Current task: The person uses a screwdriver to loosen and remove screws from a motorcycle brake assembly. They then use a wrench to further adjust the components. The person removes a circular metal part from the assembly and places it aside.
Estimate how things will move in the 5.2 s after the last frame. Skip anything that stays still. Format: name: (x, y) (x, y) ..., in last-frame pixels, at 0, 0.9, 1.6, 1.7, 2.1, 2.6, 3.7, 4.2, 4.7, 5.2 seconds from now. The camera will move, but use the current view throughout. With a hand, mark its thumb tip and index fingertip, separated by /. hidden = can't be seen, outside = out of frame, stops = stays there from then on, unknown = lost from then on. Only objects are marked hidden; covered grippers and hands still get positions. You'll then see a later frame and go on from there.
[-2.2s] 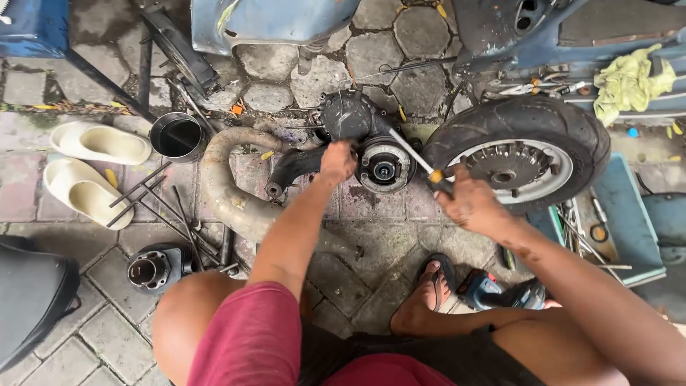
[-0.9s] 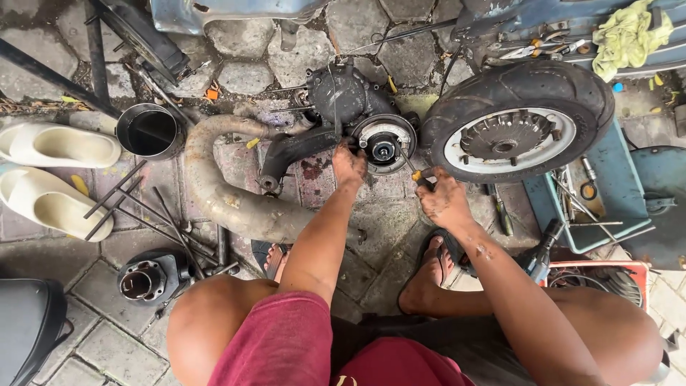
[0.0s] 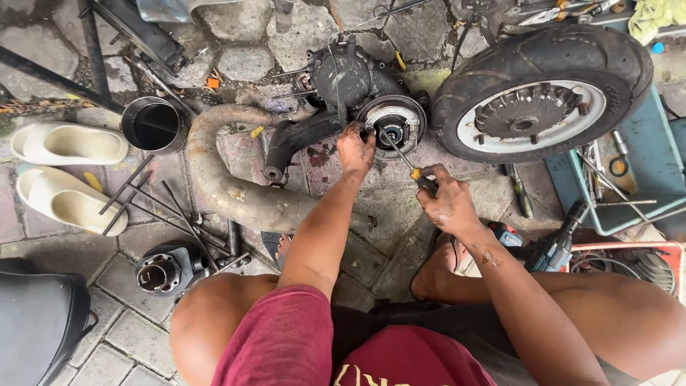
yellow and black handled screwdriver: (413, 170) (408, 166) (419, 155) (420, 150) (423, 144) (424, 134) outside (669, 278) (525, 162) (413, 180)
left hand: (376, 139)/(370, 138) (369, 135)/(365, 130) (354, 132)/(347, 115) (355, 129)/(347, 116) (368, 136)/(367, 136) (363, 137)/(365, 135) (518, 99)/(515, 88) (381, 68)/(393, 67) (348, 136)/(350, 135) (373, 151)/(368, 149)
right hand: (425, 195)/(425, 180) (417, 190)/(416, 178) (435, 172)/(446, 159) (439, 169)/(439, 164) (452, 163)/(446, 147) (442, 167)/(448, 152) (674, 253)/(685, 240) (646, 301)/(655, 299) (539, 200)/(544, 175) (427, 207)/(423, 188)

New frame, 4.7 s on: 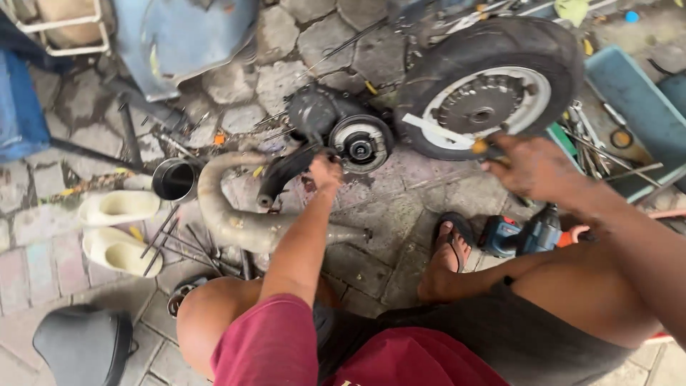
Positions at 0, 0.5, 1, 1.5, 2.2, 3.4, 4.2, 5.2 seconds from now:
yellow and black handled screwdriver: (467, 142) (386, 181) (387, 177) (390, 191) (381, 198) (373, 202) (374, 202) (357, 211)
left hand: (335, 157)/(337, 156) (354, 165)/(350, 163) (335, 164)/(341, 158) (338, 162)/(342, 154) (354, 165)/(356, 161) (351, 164)/(352, 160) (348, 162)/(349, 159) (351, 170)/(350, 167)
right hand: (486, 172)/(491, 150) (402, 203)/(398, 187) (415, 203)/(422, 206) (402, 214)/(405, 201) (401, 219)/(393, 206) (372, 219)/(382, 204) (376, 219)/(384, 206) (356, 221)/(359, 208)

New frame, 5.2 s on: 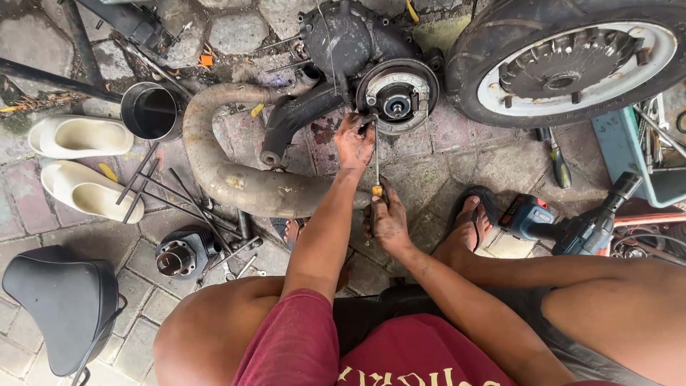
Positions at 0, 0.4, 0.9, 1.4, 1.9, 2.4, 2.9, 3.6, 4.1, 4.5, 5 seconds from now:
yellow and black handled screwdriver: (377, 183) (386, 181) (392, 175) (402, 171) (411, 163) (405, 168) (403, 171) (408, 160) (411, 155) (416, 142) (416, 133)
left hand: (371, 125)/(370, 121) (371, 127)/(369, 119) (372, 130)/(368, 117) (374, 130)/(373, 126) (368, 133)/(367, 127) (376, 125)/(376, 119) (373, 124)/(373, 121) (374, 127)/(374, 127) (374, 128)/(375, 131) (372, 128)/(373, 133) (371, 130)/(373, 138)
right hand: (376, 196)/(380, 180) (380, 200)/(383, 178) (396, 202)/(398, 179) (406, 202)/(406, 178) (423, 195)/(416, 167) (413, 194)/(408, 167) (409, 199)/(406, 174) (422, 193)/(413, 170) (429, 191)/(415, 167) (446, 173)/(431, 156) (445, 157)/(437, 146)

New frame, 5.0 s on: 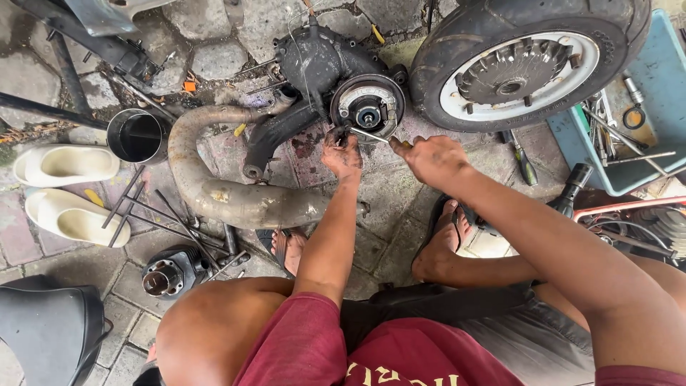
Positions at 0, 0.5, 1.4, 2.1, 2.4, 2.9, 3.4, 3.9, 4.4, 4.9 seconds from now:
yellow and black handled screwdriver: (390, 142) (392, 137) (455, 38) (676, 151) (673, 237) outside (450, 141) (419, 149) (424, 145) (414, 145)
left hand: (349, 142)/(351, 149) (344, 144)/(348, 153) (457, 95)/(455, 94) (587, 152)/(597, 137) (631, 184)/(639, 175) (484, 72)/(472, 67) (340, 124)/(332, 114) (349, 120)/(336, 113) (349, 119)/(333, 109) (350, 125)/(337, 118)
right hand: (418, 161)/(411, 152) (414, 152)/(412, 153) (458, 91)/(474, 74) (640, 183)/(660, 178) (644, 256)/(657, 254) (666, 229)/outside (471, 176)/(472, 146) (439, 180)/(450, 167) (435, 172)/(445, 162) (421, 171)/(429, 161)

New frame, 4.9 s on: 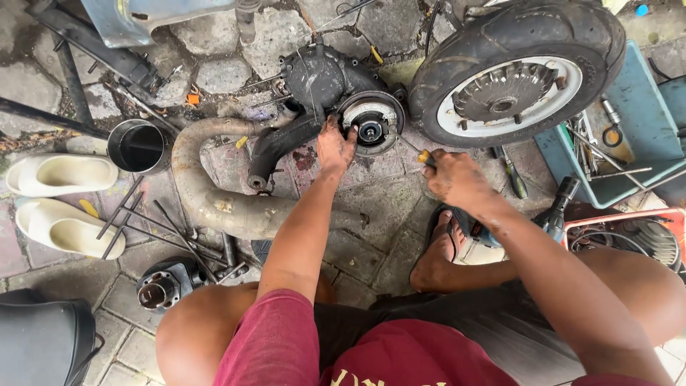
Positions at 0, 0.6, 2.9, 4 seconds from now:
yellow and black handled screwdriver: (421, 153) (426, 189) (409, 209) (409, 209)
long green and black handled screwdriver: (512, 174) (512, 174) (598, 164) (496, 142)
left hand: (356, 134)/(342, 128) (357, 123)/(344, 124) (371, 136)/(321, 132) (372, 168)/(393, 168)
right hand: (428, 178)/(434, 169) (438, 202)/(431, 187) (635, 191)/(640, 178) (547, 163)/(594, 168)

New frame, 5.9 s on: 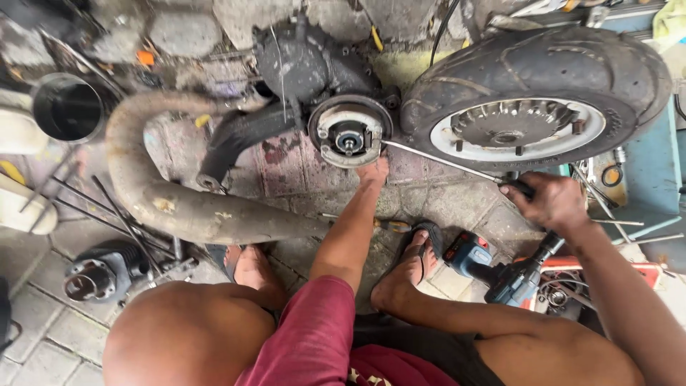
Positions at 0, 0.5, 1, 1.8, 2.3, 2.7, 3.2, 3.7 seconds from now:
circular metal brake shoe pair: (349, 136) (349, 136) (349, 136) (352, 142) (349, 142) (346, 135) (346, 145) (348, 162)
left hand: (375, 146)/(376, 143) (356, 156)/(371, 151) (368, 164)/(352, 152) (331, 139)/(321, 153) (325, 139)/(314, 151) (330, 136)/(310, 140) (316, 156)/(315, 163) (316, 194)/(314, 152)
right hand: (513, 186)/(519, 174) (515, 173)/(519, 171) (514, 170)/(515, 160) (511, 186)/(543, 212) (511, 191)/(529, 198) (521, 176)/(536, 188) (517, 199)/(512, 190) (514, 200)/(546, 194)

